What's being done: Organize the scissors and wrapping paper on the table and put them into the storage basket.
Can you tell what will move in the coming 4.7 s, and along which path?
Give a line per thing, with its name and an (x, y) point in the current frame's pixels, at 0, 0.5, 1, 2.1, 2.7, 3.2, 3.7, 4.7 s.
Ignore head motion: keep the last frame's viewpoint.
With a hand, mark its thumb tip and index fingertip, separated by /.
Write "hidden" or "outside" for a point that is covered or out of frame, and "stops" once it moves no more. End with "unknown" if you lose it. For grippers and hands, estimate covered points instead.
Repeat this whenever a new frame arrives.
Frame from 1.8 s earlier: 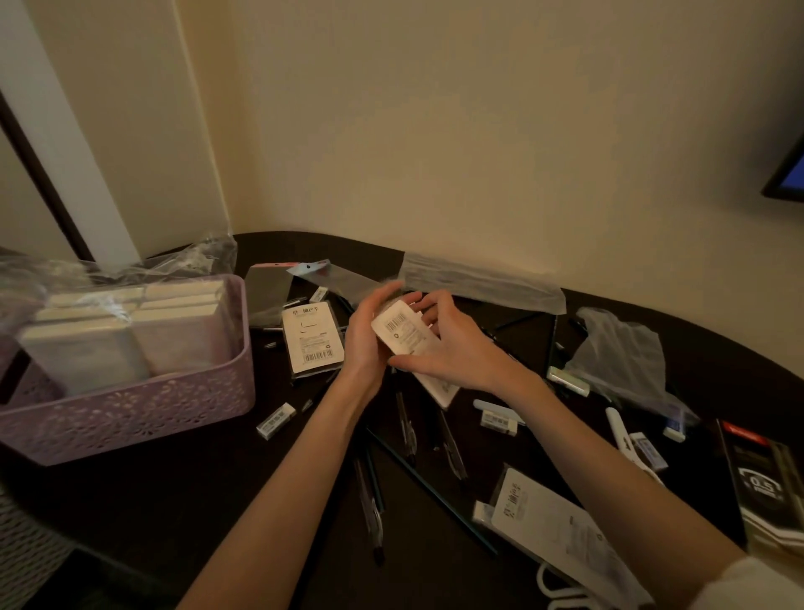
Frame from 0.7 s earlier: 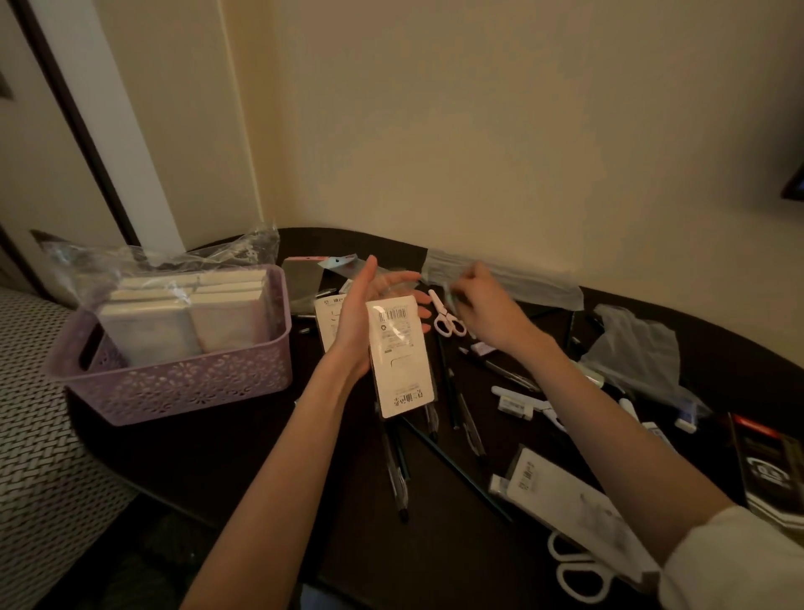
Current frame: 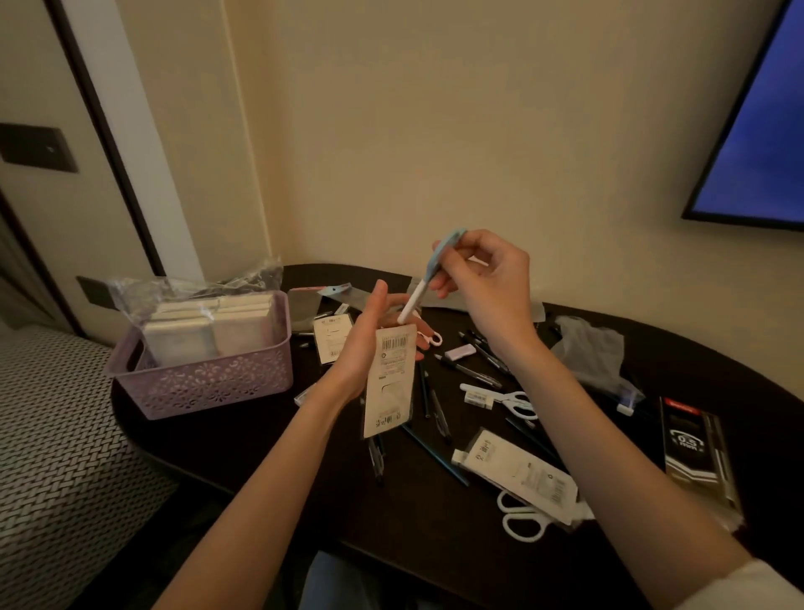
white barcode card in clear sleeve: (391, 380) (416, 402) (421, 409) (410, 395) (426, 389) (434, 392) (438, 400) (432, 411)
small blue-handled scissors: (430, 273) (421, 307) (421, 337) hidden hidden hidden hidden hidden
left hand: (389, 281)/(425, 301) (407, 298)/(457, 317) (408, 304)/(453, 329) (359, 302)/(415, 322) (394, 330)/(396, 322) (412, 344)/(415, 327) (424, 361)/(431, 352) (410, 379)/(407, 367)
right hand: (441, 248)/(438, 247) (421, 284)/(424, 285) (411, 325)/(418, 324) (426, 350)/(422, 367) (424, 382)/(422, 379) (431, 383)/(428, 379) (445, 342)/(425, 368) (430, 369)/(429, 380)

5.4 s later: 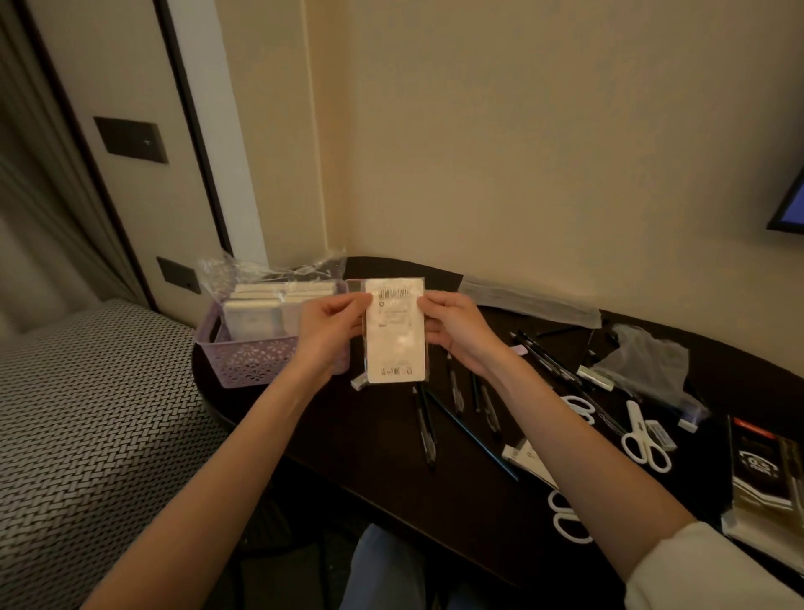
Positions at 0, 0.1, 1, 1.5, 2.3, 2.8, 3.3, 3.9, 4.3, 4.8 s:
white barcode card in clear sleeve: (394, 330) (376, 306) hidden hidden hidden hidden hidden hidden hidden hidden
small pink scissors: (476, 328) (476, 328) (476, 328) (476, 328) (470, 325) (472, 319) (517, 306) (511, 328) (508, 343) (489, 346)
clear plastic sleeve with blue header: (416, 295) (416, 295) (416, 295) (416, 295) (416, 295) (418, 290) (459, 309) (462, 348) (465, 350) (466, 358)
left hand: (368, 298)/(372, 294) (351, 271)/(354, 264) (286, 324)/(285, 332) (327, 310)/(327, 296) (426, 308)/(422, 304) (435, 304)/(434, 304) (443, 302)/(455, 297) (442, 360)/(453, 345) (447, 356)/(454, 348) (462, 359)/(460, 355)
right hand: (418, 302)/(401, 297) (401, 282)/(385, 281) (343, 317)/(341, 309) (410, 331)/(405, 321) (464, 338)/(476, 327) (485, 339)/(484, 329) (528, 309)/(518, 313) (534, 317)/(529, 319) (518, 329)/(519, 335) (496, 338)/(497, 339)

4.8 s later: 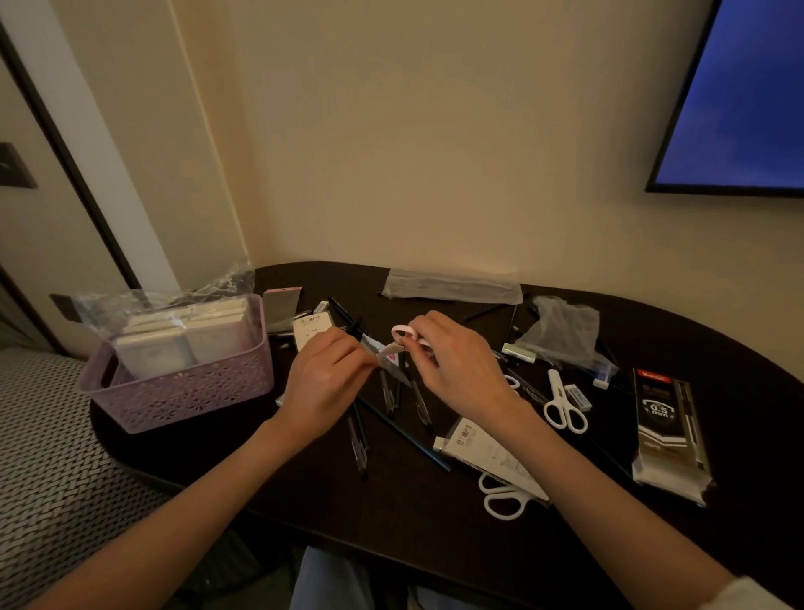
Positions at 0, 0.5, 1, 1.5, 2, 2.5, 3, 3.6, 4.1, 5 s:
small pink scissors: (401, 342) (429, 350) (402, 352) (409, 342) (416, 350) (409, 371) (401, 380) (410, 342) (419, 337) (399, 346)
clear plastic sleeve with blue header: (383, 357) (380, 365) (382, 364) (381, 357) (348, 335) (340, 325) (350, 333) (372, 316) (372, 341) (352, 340)
left hand: (374, 361)/(373, 357) (366, 370)/(366, 364) (382, 367)/(381, 357) (359, 323)/(405, 370) (351, 309)/(350, 320) (349, 298)/(363, 316) (351, 308)/(380, 335) (370, 302)/(398, 320) (361, 307)/(364, 339) (368, 312)/(385, 327)
right hand: (400, 335)/(405, 334) (451, 340)/(426, 342) (393, 374)/(386, 353) (410, 356)/(404, 346) (428, 364)/(410, 351) (429, 384)/(407, 382) (427, 404)/(408, 404) (429, 369)/(407, 342) (420, 337)/(412, 330) (406, 367)/(397, 351)

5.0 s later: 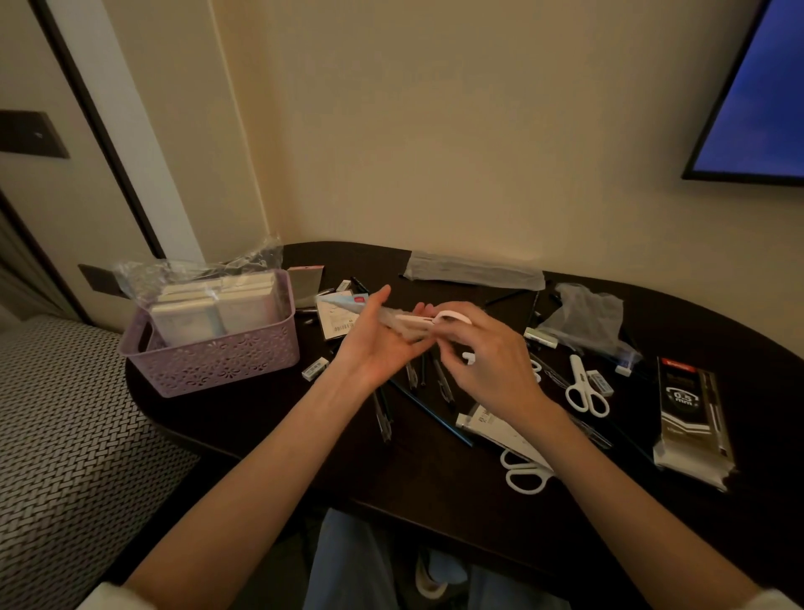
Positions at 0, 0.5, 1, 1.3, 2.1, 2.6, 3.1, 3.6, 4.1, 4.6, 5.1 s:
small pink scissors: (433, 321) (451, 345) (448, 341) (441, 331) (434, 340) (421, 347) (430, 333) (425, 332) (412, 321) (427, 327) (414, 327)
clear plastic sleeve with blue header: (381, 316) (351, 282) (355, 283) (363, 282) (360, 309) (376, 323) (391, 307) (395, 311) (402, 320) (411, 322) (399, 324)
left hand: (400, 289)/(414, 304) (376, 284)/(373, 267) (364, 270)/(375, 268) (380, 273)/(389, 272) (358, 281)/(391, 302) (375, 298)/(399, 325) (409, 297)/(433, 312) (409, 298)/(438, 307) (416, 318)/(432, 309) (427, 336)/(448, 325) (417, 323)/(435, 326)
right hand: (437, 343)/(429, 327) (465, 347)/(451, 334) (461, 348)/(453, 335) (453, 336)/(447, 324) (454, 346)/(431, 321) (447, 361)/(419, 338) (448, 349)/(436, 333) (443, 351)/(437, 338) (449, 355)/(440, 322) (441, 348)/(442, 340) (451, 357)/(433, 337)

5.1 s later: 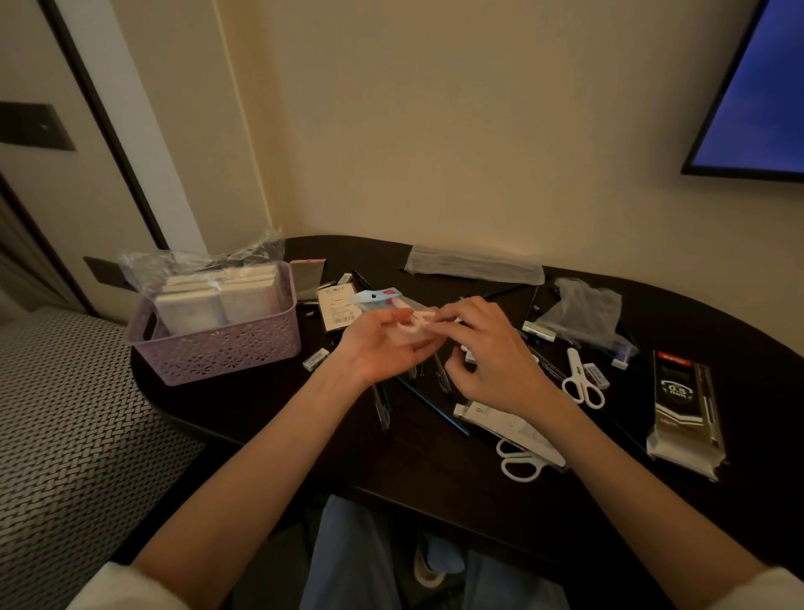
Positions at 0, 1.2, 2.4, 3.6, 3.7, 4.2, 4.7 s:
small pink scissors: (412, 318) (250, 267) hidden hidden hidden hidden hidden
clear plastic sleeve with blue header: (397, 314) (229, 255) (213, 310) (204, 324) stops
white barcode card in clear sleeve: (338, 306) (338, 306) (338, 306) (341, 303) (341, 301) (383, 287) (447, 331)
bluish-white scissors: (484, 331) (484, 331) (484, 331) (484, 331) (484, 331) (484, 331) (508, 357)
left hand: (416, 314)/(433, 318) (191, 273)/(180, 262) (164, 321)/(155, 312) (340, 324)/(340, 323) (340, 322)/(340, 325) (378, 275)/(378, 264) (433, 328)/(438, 318)
right hand: (448, 347)/(430, 328) (296, 252)/(291, 250) (263, 307)/(266, 306) (413, 339)/(410, 325) (415, 343)/(412, 328) (456, 330)/(452, 315) (524, 362)/(519, 354)

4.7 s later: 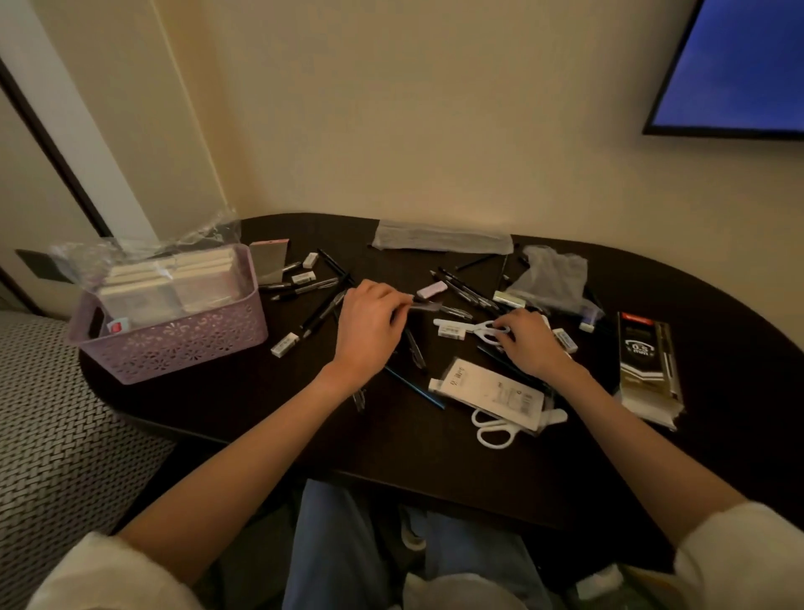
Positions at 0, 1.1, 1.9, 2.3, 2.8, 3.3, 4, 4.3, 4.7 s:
white barcode card in clear sleeve: (418, 307) (419, 340) (420, 332) (430, 332) (412, 321) (411, 321) (412, 323) (421, 328) (425, 327)
bluish-white scissors: (479, 331) (479, 387) (480, 387) (478, 368) (450, 354) (439, 350) (430, 360) (421, 365) (414, 363)
left hand: (404, 305)/(409, 295) (419, 370)/(426, 362) (422, 355)/(425, 345) (433, 349)/(439, 342) (417, 338)/(394, 315) (421, 347)/(405, 320) (416, 349)/(404, 327) (413, 343)/(404, 322) (413, 336)/(409, 315)
right hand: (497, 332)/(492, 325) (479, 385)/(483, 386) (476, 383)/(484, 385) (467, 366)/(477, 365) (452, 350)/(458, 358) (436, 348)/(432, 351) (421, 344)/(413, 335) (436, 339)/(423, 326) (441, 360)/(436, 280)

